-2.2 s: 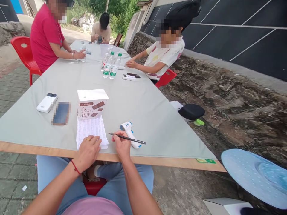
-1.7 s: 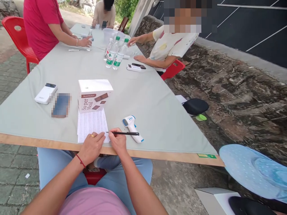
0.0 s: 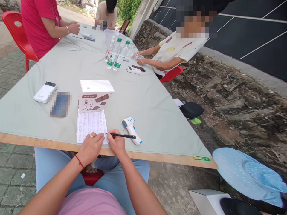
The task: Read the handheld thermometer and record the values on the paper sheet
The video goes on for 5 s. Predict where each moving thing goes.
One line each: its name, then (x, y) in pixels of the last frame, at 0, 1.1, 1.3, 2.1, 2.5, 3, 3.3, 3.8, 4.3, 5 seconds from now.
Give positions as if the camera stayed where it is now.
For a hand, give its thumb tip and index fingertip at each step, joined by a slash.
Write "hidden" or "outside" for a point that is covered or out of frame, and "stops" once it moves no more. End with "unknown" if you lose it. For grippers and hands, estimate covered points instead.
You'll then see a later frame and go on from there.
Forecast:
black pen: (121, 136) (121, 134) (122, 134) (122, 134) (122, 135) (110, 132) (94, 124) (94, 118) stops
white and blue infrared thermometer: (132, 130) (132, 130) (132, 130) (132, 130) (132, 130) (132, 130) (132, 130) (128, 125) (115, 112) (109, 100)
left hand: (101, 142)/(104, 139) (102, 142)/(104, 139) (101, 142)/(104, 139) (101, 142)/(104, 139) (101, 142)/(104, 139) (102, 146)/(102, 147) (85, 127)/(82, 131) (88, 105)/(81, 96) (89, 104)/(86, 100) (89, 105)/(87, 100)
right hand: (109, 134)/(109, 135) (109, 134)/(109, 135) (110, 134)/(109, 135) (110, 134)/(110, 135) (110, 134)/(110, 135) (114, 128)/(111, 124) (108, 126)/(105, 122) (125, 127)/(127, 127) (110, 115)/(107, 119) (105, 101)/(100, 108)

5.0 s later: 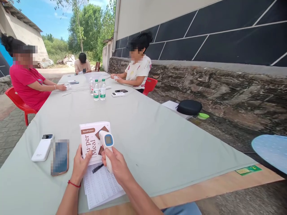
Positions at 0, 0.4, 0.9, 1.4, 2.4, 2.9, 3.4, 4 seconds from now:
black pen: (100, 167) (100, 167) (100, 167) (100, 167) (100, 167) (103, 168) (108, 166) (146, 183)
white and blue infrared thermometer: (108, 148) (108, 148) (107, 148) (114, 151) (142, 151) (147, 158) stops
white and brown Super Meal box: (96, 143) (96, 143) (96, 143) (96, 142) (98, 143) (81, 134) (94, 135) (94, 135)
left hand: (92, 150)/(88, 144) (91, 150)/(88, 145) (91, 150)/(88, 145) (90, 150)/(88, 144) (94, 154)/(87, 144) (83, 147)/(75, 138) (89, 149)/(79, 139) (118, 199)/(123, 196)
right hand: (105, 147)/(103, 153) (105, 147)/(104, 153) (104, 147)/(105, 154) (109, 155)/(108, 157) (142, 155)/(143, 150) (114, 164)/(108, 163) (118, 166)/(116, 167) (130, 179)/(131, 177)

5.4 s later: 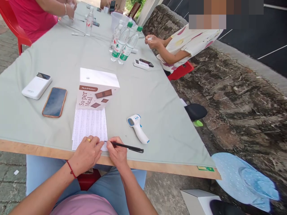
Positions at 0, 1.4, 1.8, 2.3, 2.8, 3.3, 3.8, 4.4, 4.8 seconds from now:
black pen: (124, 146) (126, 146) (125, 146) (127, 147) (128, 147) (96, 123) (91, 130) (95, 128) (95, 128)
white and blue infrared thermometer: (138, 129) (138, 129) (138, 129) (138, 129) (138, 129) (138, 129) (138, 129) (138, 129) (139, 117)
white and brown Super Meal box: (96, 89) (96, 89) (96, 89) (96, 89) (96, 89) (96, 89) (98, 96) (100, 103) (99, 101)
left hand: (100, 150)/(103, 145) (100, 149)/(103, 145) (100, 150)/(103, 145) (100, 150)/(103, 145) (100, 150)/(102, 145) (98, 161)/(99, 158) unknown
right hand: (109, 142)/(109, 145) (110, 141)/(110, 144) (110, 141)/(110, 144) (111, 141)/(111, 144) (113, 141)/(113, 144) (109, 127)/(105, 125) (97, 132)/(95, 128) (117, 127)/(119, 122) (131, 118)/(128, 119)

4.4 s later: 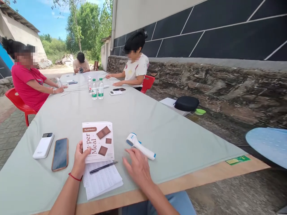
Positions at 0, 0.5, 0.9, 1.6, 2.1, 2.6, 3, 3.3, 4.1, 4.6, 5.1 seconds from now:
black pen: (103, 167) (103, 167) (103, 167) (103, 167) (103, 167) (103, 167) (103, 167) (103, 167) (102, 171) (119, 152) (135, 165)
white and blue infrared thermometer: (140, 147) (135, 141) (108, 142) (108, 144) (107, 144) (112, 150) (125, 142) (138, 147) (140, 153) stops
white and brown Super Meal box: (98, 142) (97, 140) (97, 140) (97, 141) (97, 141) (96, 141) (96, 140) (77, 129) (83, 129) stops
white paper record sheets: (101, 175) (101, 175) (101, 175) (101, 175) (101, 175) (101, 175) (101, 175) (101, 175) (101, 175) (98, 166) (96, 160)
left hand: (89, 146)/(86, 141) (90, 145)/(86, 140) (91, 146)/(87, 140) (92, 147)/(88, 140) (93, 148)/(89, 141) (94, 148)/(90, 141) (91, 146)/(87, 140) (80, 142)/(73, 135) (96, 153)/(93, 152) (120, 196)/(114, 178) (113, 184)/(112, 171)
right hand: (125, 157)/(124, 151) (128, 145)/(128, 146) (104, 144)/(106, 150) (103, 146)/(105, 152) (103, 147)/(105, 154) (110, 157)/(108, 164) (123, 149)/(125, 138) (140, 153)/(140, 145) (114, 164)/(111, 164) (130, 159)/(128, 159) (126, 163)/(125, 162)

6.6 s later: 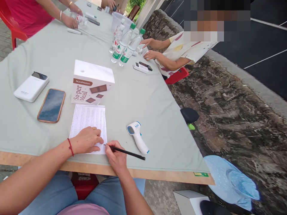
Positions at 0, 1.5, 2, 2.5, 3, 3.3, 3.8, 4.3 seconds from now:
black pen: (125, 152) (126, 152) (127, 152) (125, 158) (98, 127) (105, 130) stops
white and blue infrared thermometer: (138, 137) (138, 137) (138, 137) (138, 137) (138, 137) (135, 129) (141, 130) (129, 128)
white and brown Super Meal box: (92, 83) (92, 83) (92, 83) (92, 83) (92, 83) (88, 80) (77, 69) (102, 104)
left hand: (98, 148)/(100, 144) (98, 148)/(100, 144) (98, 149)/(101, 144) (97, 148)/(99, 143) (75, 98)/(63, 85) (82, 96)/(67, 77) (77, 92)/(66, 80) (90, 112)/(84, 101)
right hand: (107, 146)/(106, 147) (109, 146)/(108, 148) (110, 146)/(109, 148) (119, 142)/(116, 137) (107, 130)/(103, 124) (127, 130)/(134, 125) (131, 128)/(131, 126) (117, 123)/(107, 129)

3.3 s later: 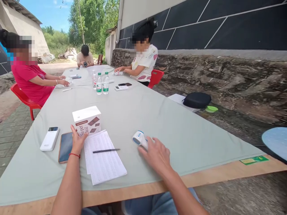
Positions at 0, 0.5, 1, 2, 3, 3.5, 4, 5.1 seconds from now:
black pen: (106, 150) (106, 150) (106, 150) (106, 150) (106, 150) (106, 150) (107, 151) (121, 156)
white and blue infrared thermometer: (144, 143) (142, 142) (119, 144) (111, 142) (140, 144) (141, 143) (146, 148) (146, 148)
white and brown Super Meal box: (87, 122) (78, 121) (100, 134) (101, 135) (100, 134) (100, 131) (89, 123) (93, 117)
left hand: (88, 132)/(74, 123) (84, 132)/(75, 126) (97, 143)/(91, 136) (98, 143)/(93, 134) (98, 141)/(92, 133) (97, 142)/(90, 133) (86, 135)/(75, 128) (125, 180)/(125, 169)
right hand: (141, 147)/(144, 139) (137, 144)/(138, 141) (115, 144)/(113, 151) (105, 144)/(106, 145) (128, 147)/(122, 143) (142, 148)/(141, 145) (123, 153)/(119, 152) (133, 170)/(134, 173)

